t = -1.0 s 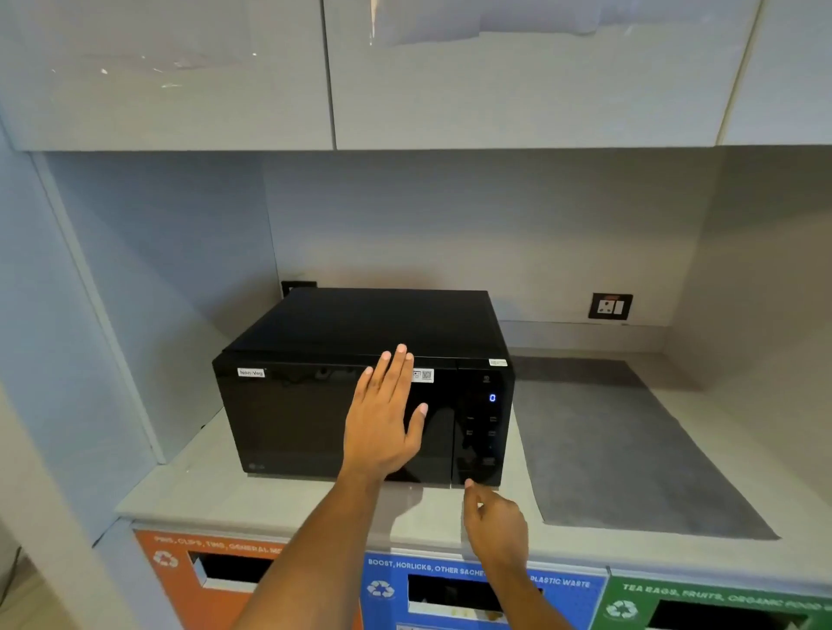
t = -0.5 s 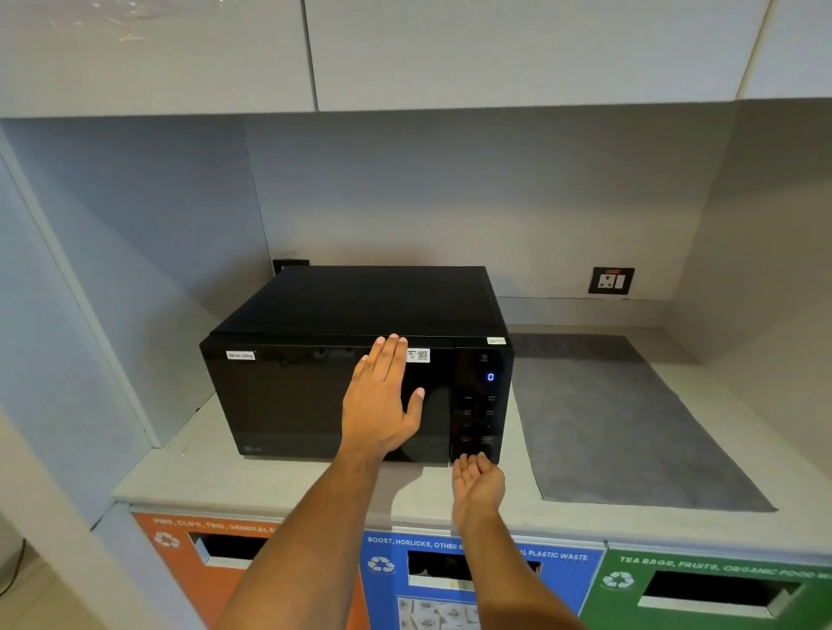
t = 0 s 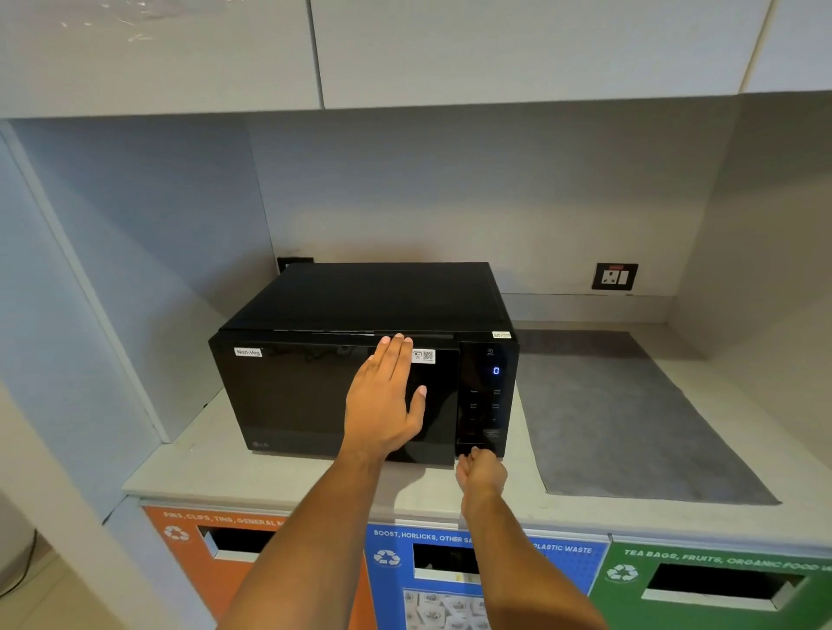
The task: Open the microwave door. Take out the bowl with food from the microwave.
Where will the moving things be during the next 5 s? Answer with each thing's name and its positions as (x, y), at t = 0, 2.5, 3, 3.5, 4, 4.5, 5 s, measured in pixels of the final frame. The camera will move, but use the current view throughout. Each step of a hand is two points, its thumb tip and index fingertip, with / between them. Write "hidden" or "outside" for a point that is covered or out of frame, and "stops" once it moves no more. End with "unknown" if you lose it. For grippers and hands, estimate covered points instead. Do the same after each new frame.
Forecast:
black microwave door: (338, 400) hidden (97, 532) (120, 522) stops

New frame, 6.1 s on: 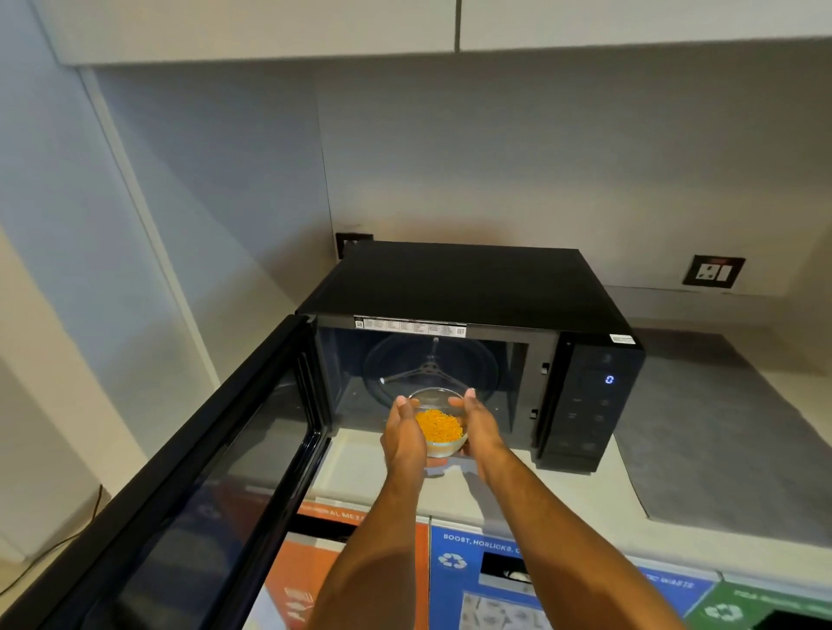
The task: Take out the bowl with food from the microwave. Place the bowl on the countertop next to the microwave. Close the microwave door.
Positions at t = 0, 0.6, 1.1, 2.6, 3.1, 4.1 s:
glass bowl of yellow food: (438, 423) (532, 480) (653, 498) (730, 417) stops
left hand: (397, 398)/(418, 406) (492, 447)/(512, 456) (618, 465)/(632, 476) (709, 395)/(704, 406) (730, 447)/(696, 404) (585, 514)/(555, 446)
right hand: (470, 392)/(447, 403) (566, 445)/(549, 457) (697, 483)/(671, 496) (779, 425)/(756, 431) (776, 460)/(819, 440) (603, 501)/(639, 456)

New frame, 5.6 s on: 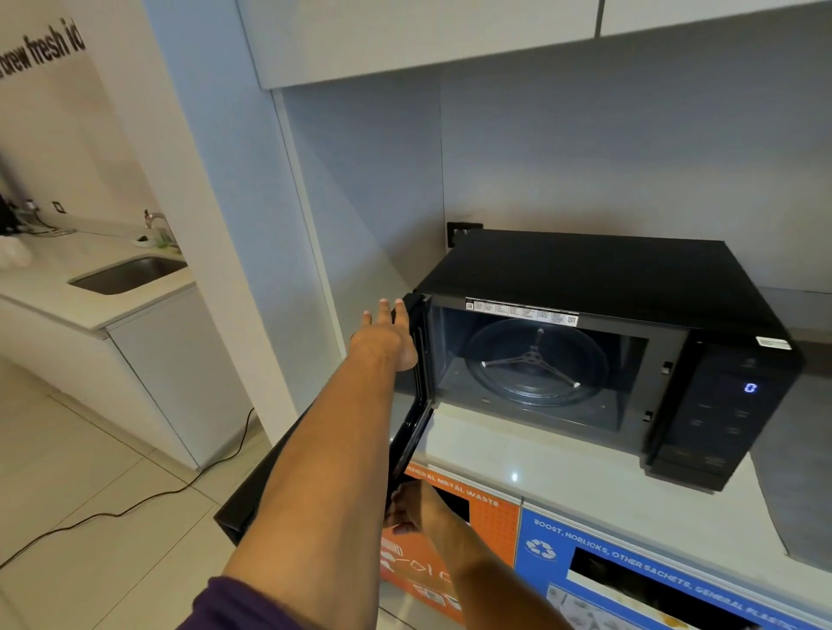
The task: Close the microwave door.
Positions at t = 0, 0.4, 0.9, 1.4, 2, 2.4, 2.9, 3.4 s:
black microwave door: (341, 431) (406, 437) (505, 451) (527, 413) (540, 382) stops
left hand: (396, 351)/(397, 300) (417, 346)/(412, 303) (480, 328)/(452, 295) (496, 304)/(470, 312) (537, 304)/(521, 283) (579, 320)/(540, 290) (574, 319)/(540, 289) (570, 320)/(541, 288)
right hand: (397, 503)/(389, 511) (431, 519)/(417, 527) (561, 513)/(549, 521) (676, 461)/(665, 450) (658, 365)/(653, 341) (673, 349)/(726, 303) (674, 349)/(717, 317) (670, 347)/(715, 328)

